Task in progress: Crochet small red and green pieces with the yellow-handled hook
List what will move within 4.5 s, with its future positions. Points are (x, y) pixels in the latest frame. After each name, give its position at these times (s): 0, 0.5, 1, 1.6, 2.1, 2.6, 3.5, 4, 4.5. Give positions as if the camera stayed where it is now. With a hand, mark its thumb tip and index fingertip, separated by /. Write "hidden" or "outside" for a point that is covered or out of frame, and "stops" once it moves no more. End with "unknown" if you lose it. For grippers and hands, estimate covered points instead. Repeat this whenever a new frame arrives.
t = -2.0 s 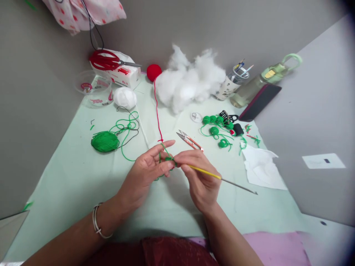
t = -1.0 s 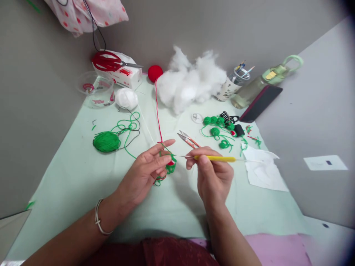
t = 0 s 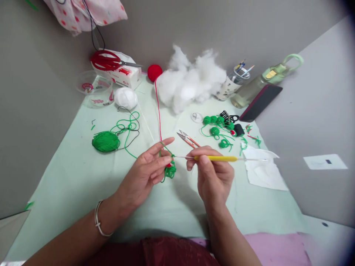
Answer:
yellow-handled crochet hook: (217, 158) (208, 160) (216, 168) (189, 161) (96, 106) (100, 91) hidden hidden (221, 204)
small red, white and green crochet piece: (169, 165) (171, 163) (169, 168) (165, 161) (92, 131) (76, 129) hidden hidden (172, 203)
orange thread snips: (189, 140) (189, 140) (189, 140) (189, 140) (189, 140) (186, 138) (153, 151) (127, 162) (188, 147)
loose tangle of green yarn: (171, 172) (171, 172) (171, 172) (171, 172) (165, 160) (127, 196) stops
left hand: (175, 158)/(175, 141) (177, 160)/(178, 146) (177, 158)/(180, 148) (170, 152)/(164, 151) (71, 112)/(60, 105) unknown
right hand: (194, 158)/(184, 155) (190, 155)/(182, 155) (191, 160)/(183, 155) (173, 165)/(172, 144) (172, 156)/(168, 152) (192, 144)/(186, 140) (111, 204)/(111, 175) (104, 199)/(108, 191) (179, 187)/(193, 145)

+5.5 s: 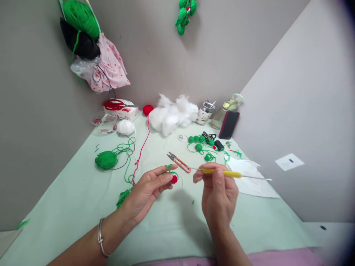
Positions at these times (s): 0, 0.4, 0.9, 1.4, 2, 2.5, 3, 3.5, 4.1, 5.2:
yellow-handled crochet hook: (223, 173) (212, 182) (196, 190) (196, 188) (199, 183) (200, 183) (199, 181) (199, 173) (198, 177) (209, 169)
small red, white and green crochet piece: (173, 178) (172, 175) (169, 171) (165, 170) (170, 172) (173, 177) (175, 179) (174, 179) (173, 184) (177, 184)
left hand: (176, 173)/(177, 167) (174, 170)/(175, 165) (169, 166)/(168, 160) (162, 164)/(165, 158) (167, 168)/(170, 160) (172, 173)/(174, 163) (176, 177)/(174, 157) (177, 181)/(178, 160) (177, 181)/(180, 172) (179, 184)/(181, 165)
right hand: (217, 168)/(202, 169) (199, 178)/(187, 179) (180, 179)/(175, 177) (180, 177)/(175, 176) (185, 175)/(180, 174) (185, 176)/(179, 176) (185, 176)/(177, 176) (193, 168)/(182, 176) (186, 177)/(180, 181) (203, 164)/(198, 175)

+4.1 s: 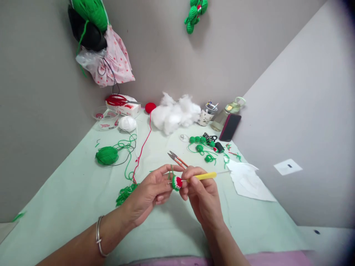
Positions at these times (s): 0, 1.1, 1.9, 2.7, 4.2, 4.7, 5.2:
yellow-handled crochet hook: (203, 177) (214, 170) (216, 184) (212, 182) (198, 178) (204, 172) (202, 179)
small red, white and green crochet piece: (177, 183) (181, 183) (183, 182) (181, 182) (181, 190) (183, 176) (179, 178)
left hand: (181, 180)/(183, 171) (183, 183)/(185, 164) (185, 181)/(177, 185) (172, 166)/(170, 168) (156, 167)/(157, 168) (163, 168)/(166, 163) (171, 178)/(176, 178)
right hand: (190, 176)/(184, 180) (208, 164)/(202, 175) (196, 171)/(189, 172) (184, 178)/(187, 181) (184, 182)/(187, 185) (186, 169)/(187, 168) (181, 172)/(177, 173)

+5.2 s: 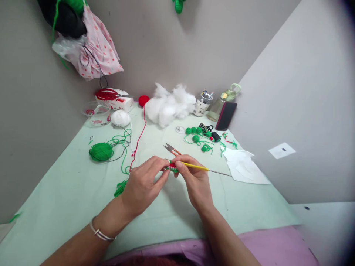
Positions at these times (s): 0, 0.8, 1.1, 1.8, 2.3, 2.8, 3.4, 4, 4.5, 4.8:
yellow-handled crochet hook: (196, 167) (194, 178) (196, 176) (197, 178) (200, 179) (198, 186) (198, 188) (192, 201) (193, 207) (197, 198)
small red, white and green crochet piece: (173, 168) (171, 167) (172, 166) (171, 168) (172, 171) (168, 177) (170, 170) (164, 167) (165, 164) (165, 163)
left hand: (166, 169)/(171, 168) (167, 165)/(168, 167) (171, 167)/(168, 164) (166, 164)/(170, 166) (164, 153)/(155, 164) (102, 129)/(132, 160) (173, 172)/(175, 153) (168, 167)/(165, 146) (160, 164)/(166, 146) (160, 164)/(169, 148)
right hand: (174, 161)/(171, 164) (171, 167)/(172, 166) (173, 164)/(172, 164) (175, 167)/(172, 167) (175, 170)/(178, 173) (172, 177)/(173, 182) (175, 175)/(172, 177) (174, 177)/(167, 176) (173, 182)/(165, 180) (175, 178)/(168, 179)

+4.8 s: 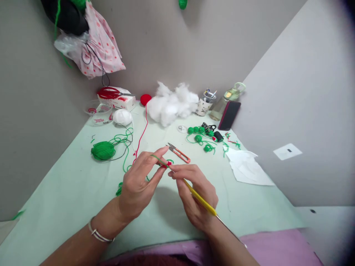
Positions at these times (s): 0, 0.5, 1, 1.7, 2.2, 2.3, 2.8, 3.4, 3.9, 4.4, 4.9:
yellow-handled crochet hook: (202, 200) (201, 192) (194, 206) (200, 190) (181, 198) (189, 201) (194, 196) (198, 188) (201, 165) (200, 162) (203, 167)
small red, white and green crochet piece: (168, 163) (167, 162) (166, 163) (165, 163) (168, 166) (170, 168) (163, 162) (157, 158) (164, 164) (163, 164) (171, 169)
left hand: (163, 164)/(172, 148) (162, 163)/(171, 152) (165, 163)/(168, 148) (166, 163)/(163, 148) (170, 165)/(167, 147) (174, 169)/(174, 151) (167, 163)/(167, 145) (154, 161)/(164, 148) (166, 167)/(171, 151) (165, 166)/(172, 156) (176, 170)/(176, 154)
right hand: (179, 178)/(171, 180) (178, 175)/(170, 176) (175, 178)/(166, 173) (176, 179)/(169, 177) (173, 179)/(165, 170) (175, 180)/(166, 172) (175, 179)/(168, 171) (176, 176)/(169, 171) (190, 161)/(180, 163) (190, 156)/(182, 163) (190, 164)/(181, 163)

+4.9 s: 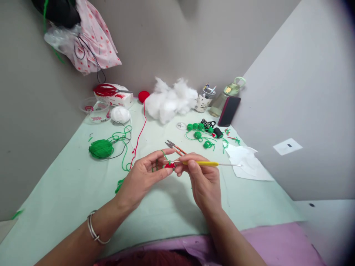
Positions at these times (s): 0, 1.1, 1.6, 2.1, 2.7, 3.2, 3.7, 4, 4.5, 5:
yellow-handled crochet hook: (202, 163) (202, 181) (202, 166) (192, 193) (198, 179) (203, 166) (212, 161) (189, 189) (209, 169) (202, 162)
small red, white and green crochet piece: (170, 166) (174, 170) (172, 170) (170, 174) (173, 175) (175, 174) (167, 173) (172, 176) (169, 177) (173, 179)
right hand: (189, 160)/(180, 160) (179, 168)/(170, 163) (185, 163)/(178, 163) (177, 173)/(168, 165) (179, 169)/(170, 163) (185, 163)/(177, 162) (196, 159)/(187, 161) (176, 171)/(167, 161) (189, 163)/(181, 161) (188, 160)/(180, 161)

